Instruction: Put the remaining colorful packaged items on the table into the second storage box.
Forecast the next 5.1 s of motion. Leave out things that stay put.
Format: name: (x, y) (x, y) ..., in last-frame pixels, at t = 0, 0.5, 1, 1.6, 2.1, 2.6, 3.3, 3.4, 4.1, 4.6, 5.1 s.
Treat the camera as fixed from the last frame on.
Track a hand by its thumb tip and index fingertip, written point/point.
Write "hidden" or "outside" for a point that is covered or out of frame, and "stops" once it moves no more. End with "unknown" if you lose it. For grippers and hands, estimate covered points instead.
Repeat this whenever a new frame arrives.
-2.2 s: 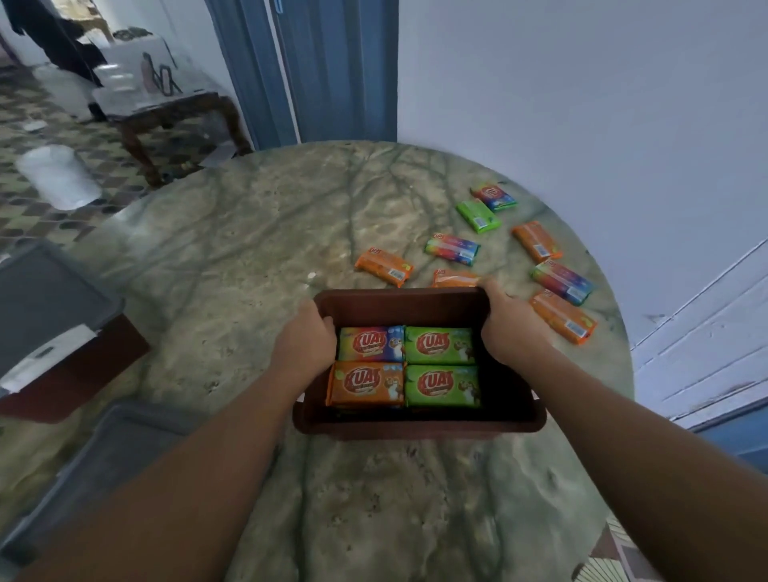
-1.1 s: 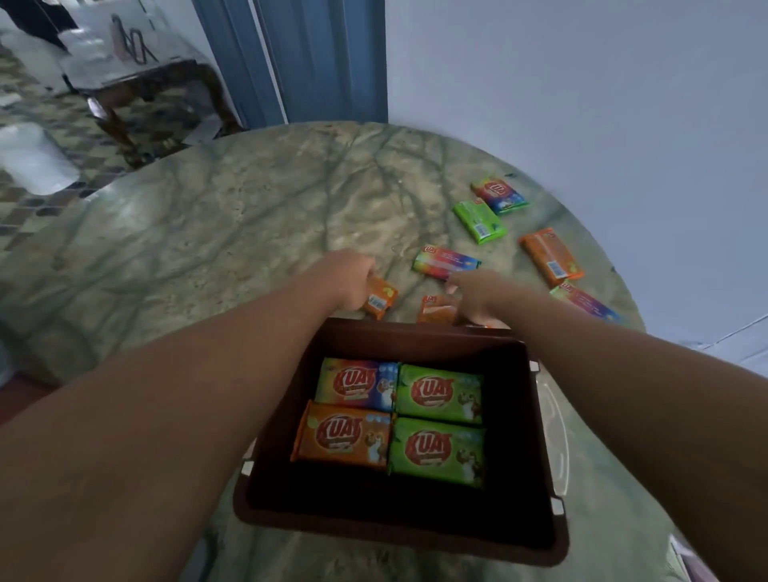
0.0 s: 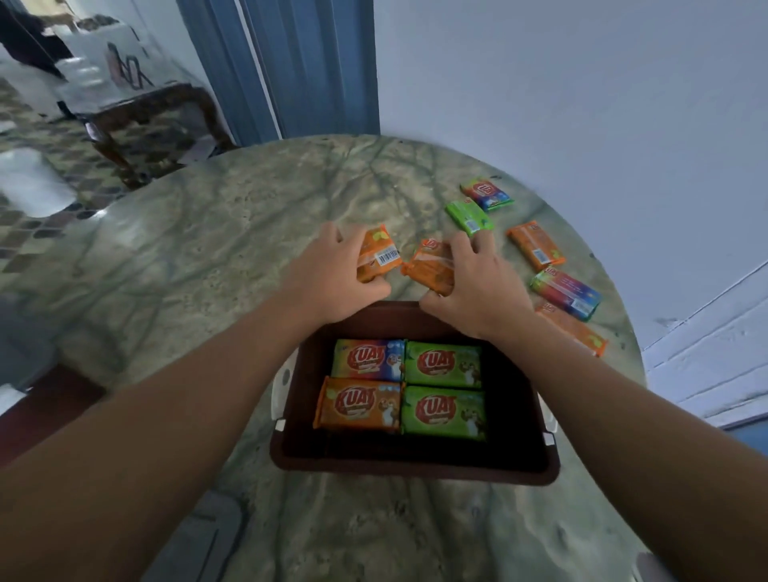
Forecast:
open brown storage box: (414, 396) (414, 396) (414, 396) (414, 396) (414, 396) (414, 396) (414, 396) (414, 396) (415, 389) (475, 386) (484, 383)
orange packet: (374, 253) (377, 358) (380, 357) (378, 354) (379, 352) (379, 353) (381, 353) (381, 353) (432, 343) stops
orange packet: (434, 265) (435, 360) (433, 360) (433, 360) (432, 356) (437, 350) (433, 356) (433, 356) (508, 360) stops
left hand: (387, 280)/(365, 238) (382, 381)/(378, 329) (381, 366)/(383, 339) (369, 335)/(376, 326) (379, 365)/(385, 342) (380, 362)/(387, 340) (379, 364)/(387, 343) (378, 363)/(388, 344) (335, 319)/(311, 312) (378, 310)/(370, 296) (397, 309)/(381, 288)
right hand: (423, 296)/(449, 253) (434, 395)/(435, 330) (433, 377)/(424, 325) (435, 382)/(429, 330) (428, 375)/(425, 336) (444, 328)/(434, 323) (427, 361)/(422, 329) (427, 360)/(422, 329) (489, 316)/(490, 300) (569, 342)/(549, 303) (574, 338)/(560, 306)

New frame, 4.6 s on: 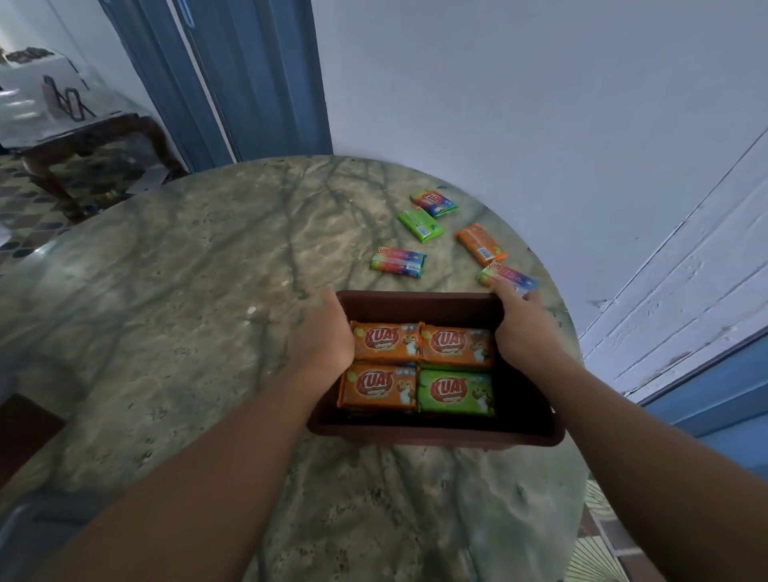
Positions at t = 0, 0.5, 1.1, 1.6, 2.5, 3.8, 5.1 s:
rainbow packet: (398, 262) (398, 262) (398, 262) (408, 271) (396, 244) (404, 375) (401, 368)
orange packet: (515, 320) (515, 320) (515, 320) (477, 295) (463, 243) (456, 389) (452, 357)
left hand: (340, 312)/(331, 300) (357, 309)/(341, 291) (417, 251)/(416, 256) (406, 270)/(409, 252) (423, 256)/(392, 235) (418, 406)/(414, 357) (409, 398)/(411, 343)
right hand: (510, 322)/(491, 291) (513, 318)/(500, 292) (486, 300)/(503, 286) (468, 294)/(473, 280) (455, 263)/(467, 236) (458, 409)/(446, 354) (467, 356)/(458, 341)

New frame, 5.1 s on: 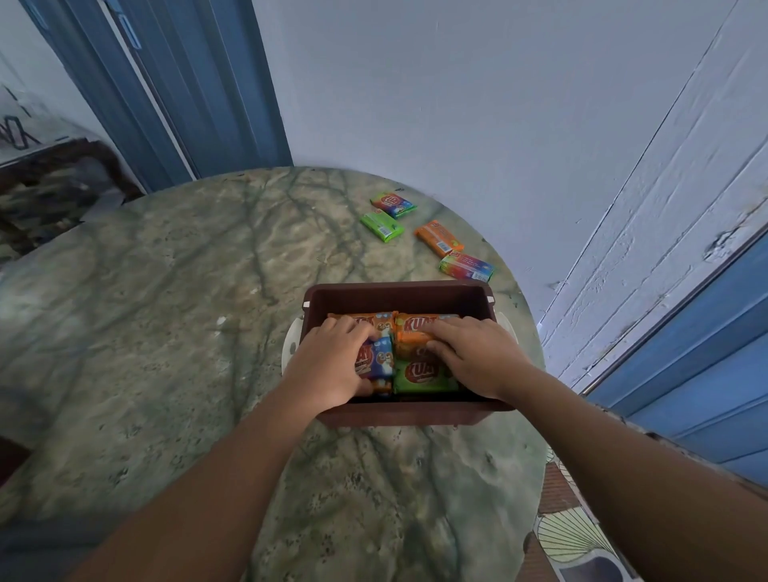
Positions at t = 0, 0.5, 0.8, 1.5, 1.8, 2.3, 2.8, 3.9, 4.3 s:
open brown storage box: (400, 353) (400, 353) (400, 353) (402, 351) (402, 340) (397, 305) (398, 299) stops
rainbow packet: (372, 359) (372, 365) (373, 364) (364, 319) stops
orange packet: (418, 342) (424, 363) (422, 365) (421, 311) stops
orange packet: (439, 239) (439, 239) (439, 239) (439, 239) (439, 239) (439, 239) (439, 239) (437, 249) (411, 213)
rainbow packet: (467, 268) (467, 268) (467, 268) (467, 268) (467, 268) hidden hidden (457, 259) (449, 225)
left hand: (380, 383)/(378, 332) (378, 388)/(382, 340) (378, 387)/(383, 339) (323, 312)/(302, 295) (318, 304)/(305, 297) (314, 279)/(300, 273) (341, 266)/(316, 248) (422, 245)/(436, 231) (417, 234)/(396, 206)
right hand: (429, 337)/(421, 326) (423, 346)/(417, 329) (421, 380)/(410, 329) (476, 315)/(484, 307) (472, 303)/(481, 289) (460, 266)/(468, 256) (475, 224)/(466, 246) (458, 278)/(447, 246) (447, 244)/(445, 215)

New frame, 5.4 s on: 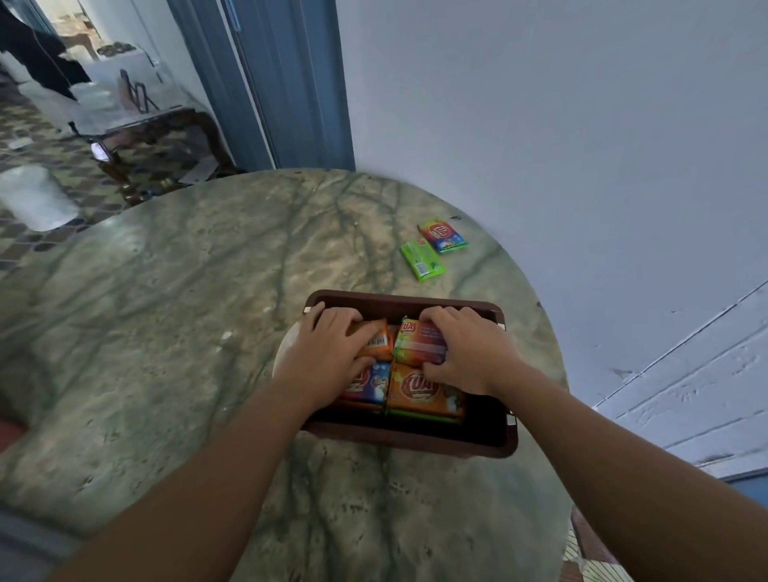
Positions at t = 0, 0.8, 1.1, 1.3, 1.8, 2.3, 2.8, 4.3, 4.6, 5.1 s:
open brown storage box: (402, 373) (402, 373) (402, 373) (402, 373) (402, 373) (402, 373) (401, 370) (423, 330) stops
orange packet: (374, 341) (372, 343) (369, 343) (371, 340) (371, 339) (373, 314) stops
rainbow packet: (420, 342) (419, 345) (418, 346) (415, 322) (422, 340) (430, 314) stops
left hand: (372, 358)/(376, 320) (382, 332)/(380, 307) (363, 359)/(374, 323) (365, 356)/(373, 323) (366, 353)/(368, 326) (366, 339)/(356, 304) (322, 305)/(313, 313) (425, 234)/(408, 235) (437, 250)/(404, 250) (423, 270)/(387, 247)
right hand: (418, 365)/(418, 314) (414, 366)/(416, 313) (415, 362)/(413, 320) (420, 328)/(413, 316) (424, 327)/(421, 309) (428, 323)/(441, 303) (456, 311)/(465, 304) (458, 224)/(453, 236) (449, 243)/(436, 229) (439, 255)/(445, 234)

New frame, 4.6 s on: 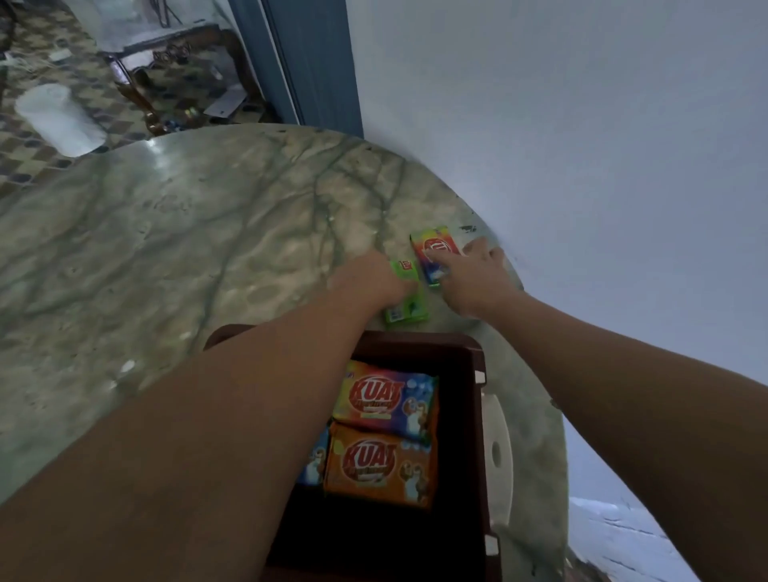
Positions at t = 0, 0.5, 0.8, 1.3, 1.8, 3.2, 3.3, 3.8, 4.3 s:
green packet: (404, 294) (391, 287) (377, 243) (306, 374) (300, 428) (311, 413) (311, 412) (274, 403) (298, 405)
rainbow packet: (437, 253) (428, 264) (424, 257) (382, 333) (368, 452) stops
left hand: (422, 286)/(381, 274) (403, 307)/(362, 262) (401, 265)/(345, 223) (314, 437)/(285, 359) (281, 512)/(289, 419) (291, 508)/(298, 411) (292, 508)/(298, 405) (278, 453)/(222, 408) (236, 429)/(224, 396)
right hand: (444, 276)/(430, 249) (428, 290)/(444, 257) (407, 281)/(442, 243) (363, 389)/(397, 297) (368, 511)/(358, 403) (353, 507)/(351, 411) (353, 507)/(351, 414) (345, 509)/(351, 414) (347, 513)/(354, 412)

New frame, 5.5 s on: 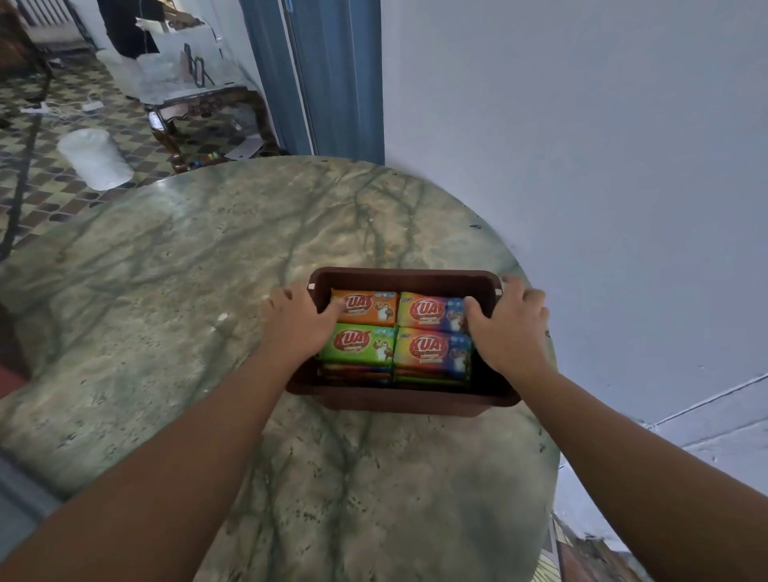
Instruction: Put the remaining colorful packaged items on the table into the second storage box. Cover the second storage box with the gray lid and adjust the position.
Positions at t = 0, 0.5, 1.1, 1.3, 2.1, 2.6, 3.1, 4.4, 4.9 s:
open brown storage box: (404, 341) (404, 340) (394, 368) (381, 396) (331, 472) (234, 533) outside outside outside
gray plastic lid: (22, 504) (22, 504) (22, 504) (22, 504) (22, 504) (22, 504) (22, 504) (22, 504) (40, 537)
left hand: (341, 300)/(308, 296) (323, 301)/(313, 298) (316, 319)/(311, 318) (303, 338)/(296, 327) (251, 398)/(248, 387) (167, 435)/(169, 429) (90, 491)/(98, 483) outside outside
right hand: (471, 298)/(501, 287) (480, 309)/(485, 303) (484, 349)/(484, 339) (480, 385)/(485, 377) (440, 462)/(452, 444) (344, 539)/(362, 524) (286, 581)/(320, 553) outside outside/(48, 574)

